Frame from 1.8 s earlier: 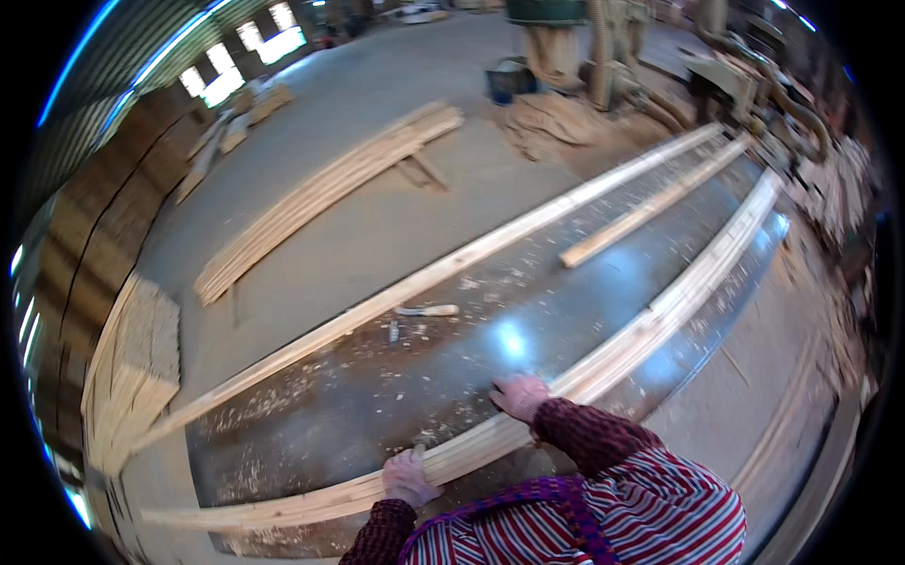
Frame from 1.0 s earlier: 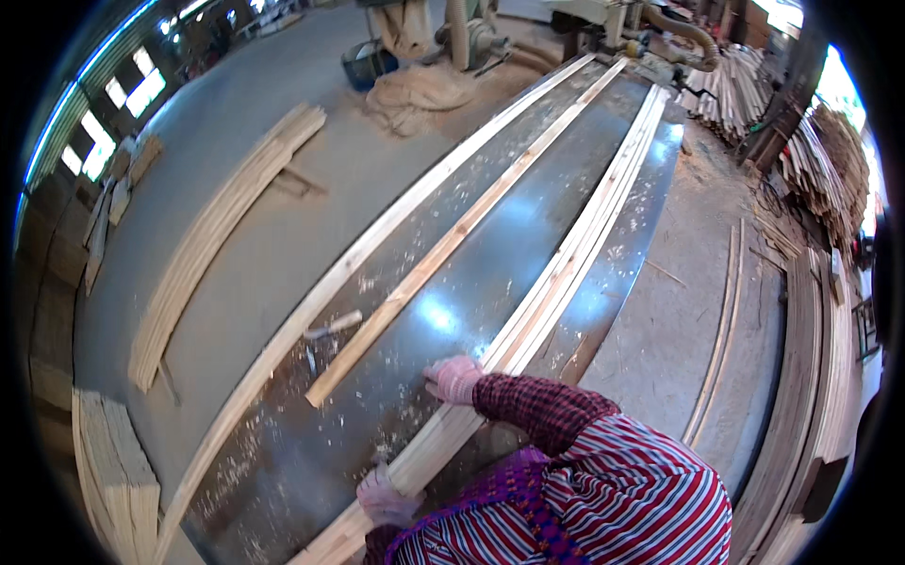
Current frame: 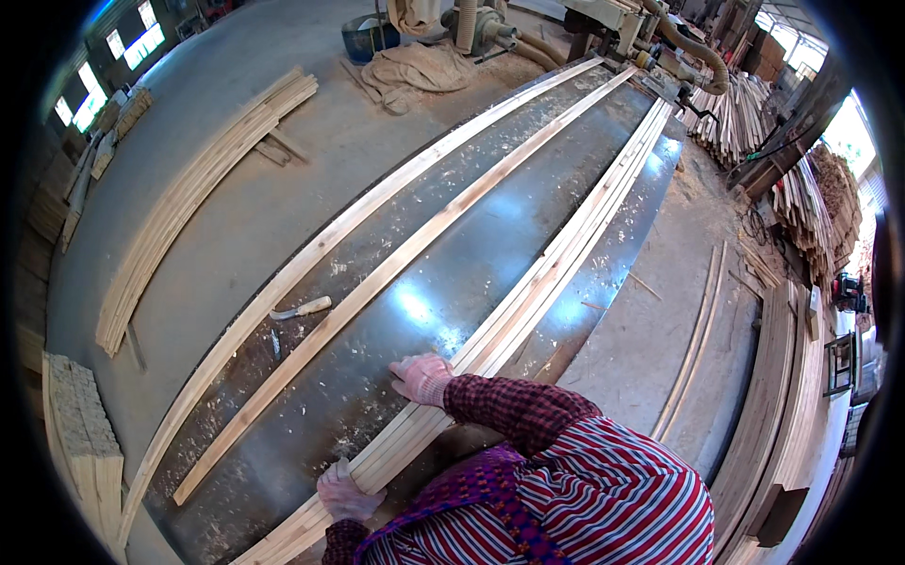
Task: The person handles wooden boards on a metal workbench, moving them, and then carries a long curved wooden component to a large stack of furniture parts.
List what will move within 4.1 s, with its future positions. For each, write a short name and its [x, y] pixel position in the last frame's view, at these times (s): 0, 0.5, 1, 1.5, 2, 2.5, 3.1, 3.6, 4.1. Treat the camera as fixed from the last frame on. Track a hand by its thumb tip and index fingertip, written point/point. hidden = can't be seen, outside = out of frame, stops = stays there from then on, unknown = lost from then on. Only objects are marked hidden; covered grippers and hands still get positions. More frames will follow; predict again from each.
bundle of long pale wooden strips: [417, 428] [421, 424] [445, 401] [458, 398] [453, 410] [400, 459] [413, 437] [376, 461] [359, 489]
long pale wooden strip: [396, 264] [396, 264] [396, 264] [420, 241] [394, 265] [352, 356] [398, 417] hidden hidden
left hand: [386, 493]/[340, 461] [386, 492]/[339, 461] [388, 495]/[340, 464] [386, 498]/[347, 470] [384, 494]/[352, 469] [392, 488]/[359, 460] [380, 492]/[335, 462] [391, 494]/[343, 458] [340, 513]/[316, 510]
right hand: [397, 385]/[400, 373] [395, 385]/[400, 374] [418, 327]/[419, 322] [489, 206]/[487, 199] [419, 256]/[415, 253] [309, 420]/[304, 410] [391, 418]/[396, 412] [439, 460]/[382, 419] [415, 437]/[398, 435]

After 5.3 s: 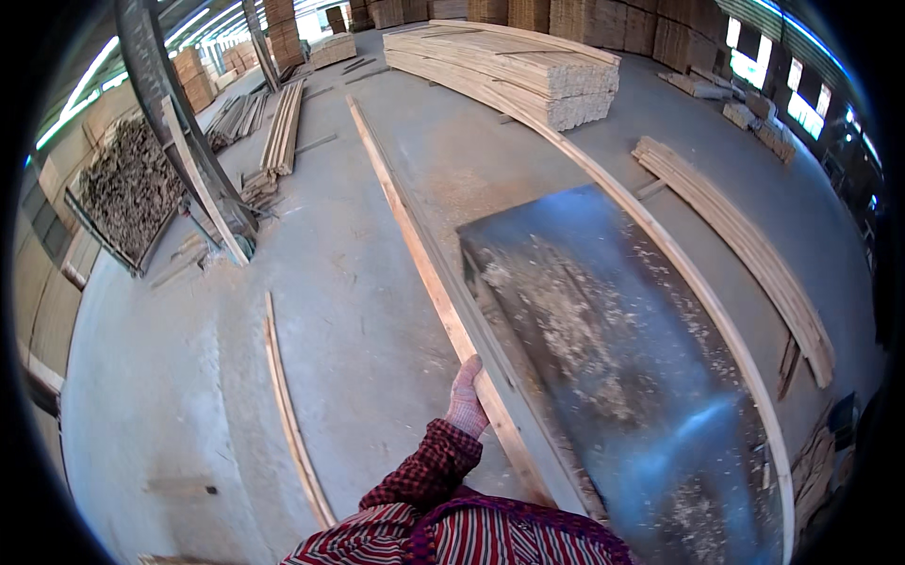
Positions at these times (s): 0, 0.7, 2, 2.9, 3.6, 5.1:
bundle of long pale wooden strips: [509, 410] [421, 239] [447, 114] [456, 64] [557, 56] [656, 61]
left hand: [473, 355]/[494, 353] [365, 189]/[399, 188] [362, 84]/[370, 87] [391, 46]/[404, 43] [510, 41]/[520, 40] [616, 31]/[620, 32]
right hand: [611, 533]/[626, 518] [524, 350]/[537, 325] [413, 93]/[415, 89] [467, 60]/[474, 57] [573, 45]/[569, 35] [675, 79]/[674, 73]

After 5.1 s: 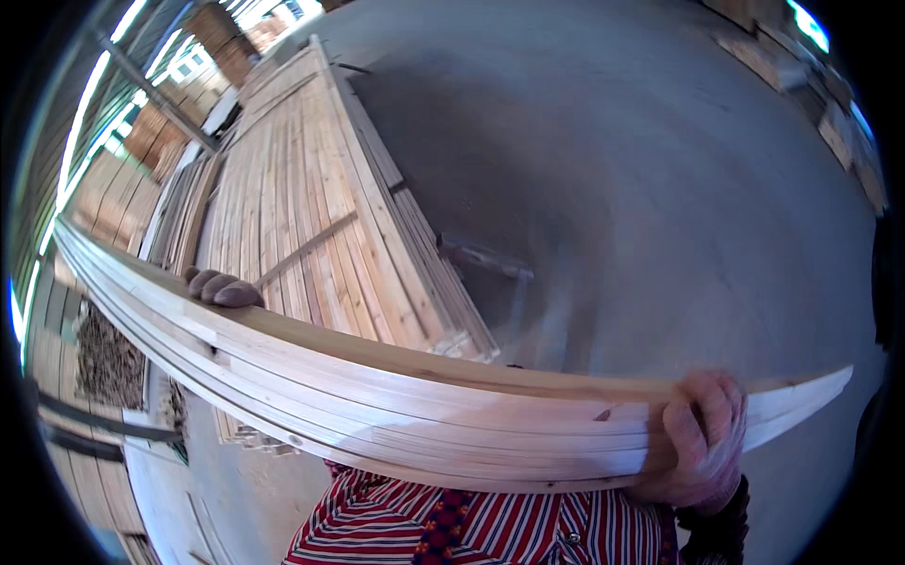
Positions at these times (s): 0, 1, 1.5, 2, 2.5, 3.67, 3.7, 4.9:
bundle of long pale wooden strips: [452, 424] [468, 7] [409, 15] [355, 29] [331, 48] [291, 90] [291, 93] [322, 93]
left hand: [179, 288]/[188, 287] [338, 80]/[305, 82] [347, 54]/[315, 64] [324, 53]/[297, 67] [318, 57]/[304, 78] [285, 114]/[290, 126] [286, 117]/[292, 128] [309, 107]/[314, 112]
right hand: [629, 457]/[662, 415] [554, 59]/[532, 39] [473, 36]/[445, 33] [395, 34]/[369, 41] [349, 43]/[329, 57] [297, 86]/[298, 98] [298, 87]/[299, 99] [292, 109]/[295, 112]

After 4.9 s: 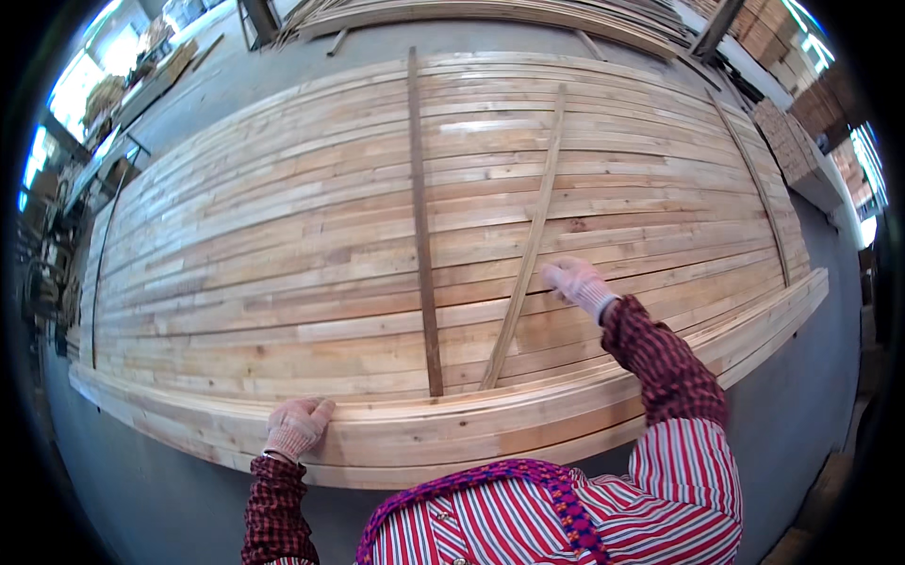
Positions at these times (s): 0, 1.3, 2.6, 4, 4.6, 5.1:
bundle of long pale wooden strips: [452, 428] [411, 433] [411, 433] [132, 392] [120, 403] [107, 399]
left hand: [329, 402]/[321, 405] [370, 352]/[342, 332] [286, 542]/[290, 549] [115, 392]/[129, 389] [121, 404]/[131, 399] [124, 410]/[132, 405]
right hand: [536, 272]/[546, 271] [486, 283]/[484, 272] [160, 335]/[173, 328] [118, 370]/[137, 367] [119, 392]/[128, 379] [118, 393]/[127, 380]

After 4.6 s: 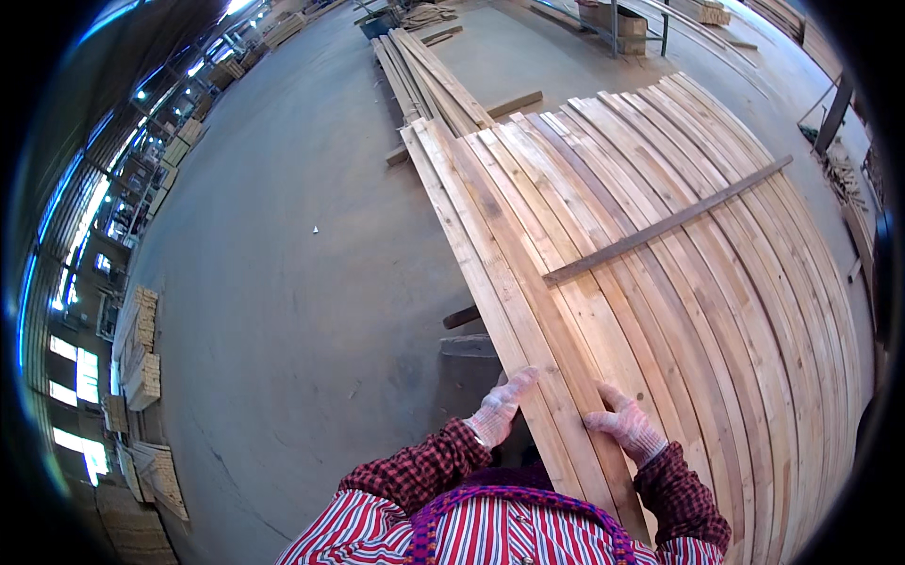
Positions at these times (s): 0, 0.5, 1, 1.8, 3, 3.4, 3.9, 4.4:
bundle of long pale wooden strips: [568, 438] [563, 411] [646, 454] [646, 454] [646, 454] [646, 454] hidden hidden
left hand: [528, 371]/[539, 370] [521, 387]/[533, 382] [497, 372]/[500, 373] [347, 379]/[346, 385] [405, 148]/[398, 149] [481, 95]/[474, 92] [576, 74]/[571, 76] [690, 51]/[687, 60]
right hand: [587, 420]/[594, 385] [579, 412]/[590, 380] [595, 318]/[603, 293] [346, 328]/[348, 313] [438, 86]/[452, 92] [539, 55]/[549, 65] [675, 52]/[679, 60] [750, 117]/[748, 120]

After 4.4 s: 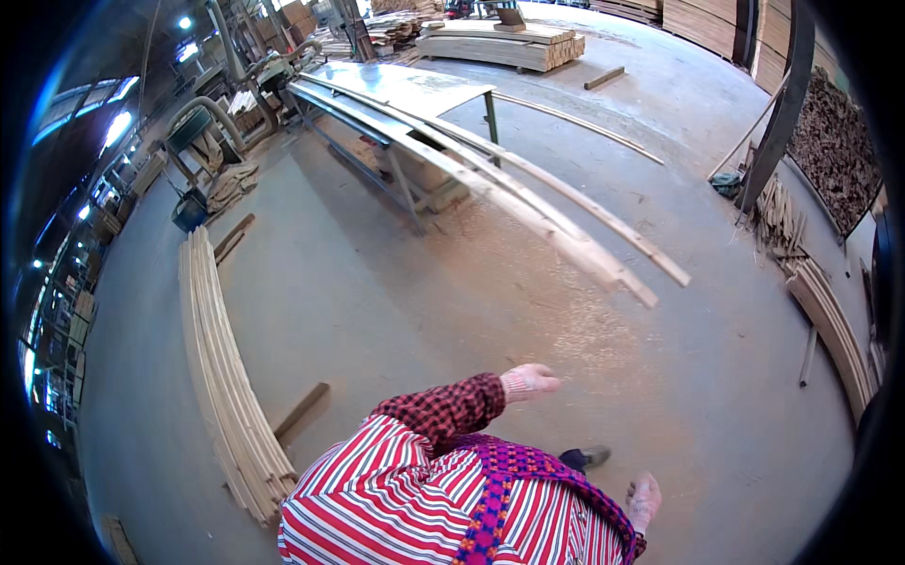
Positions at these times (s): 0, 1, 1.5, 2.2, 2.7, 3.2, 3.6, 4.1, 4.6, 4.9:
long pale wooden strip: [488, 147] [488, 147] [488, 147] [488, 147] [488, 147] [387, 126] [405, 99] [381, 84] stops
pair of long pale wooden strips: hidden [479, 167] [479, 167] [479, 167] [479, 167] [479, 167] [479, 167] [359, 132] [366, 114] [369, 123]
left hand: [555, 384]/[550, 380] [688, 281]/[675, 277] [638, 256]/[631, 260] [537, 150]/[529, 156] [430, 137]/[422, 146] [428, 168]/[419, 175] [458, 141]/[448, 152] [392, 133]/[374, 141] [406, 134]/[386, 144] [414, 123]/[401, 128]
right hand: [639, 474]/[634, 477] [727, 373]/[728, 378] [654, 218]/[656, 222] [627, 200]/[630, 202] [526, 109]/[526, 112] [465, 102]/[462, 106] [427, 122]/[418, 128] [357, 120]/[351, 125] [379, 116]/[368, 120] [411, 117]/[406, 119]

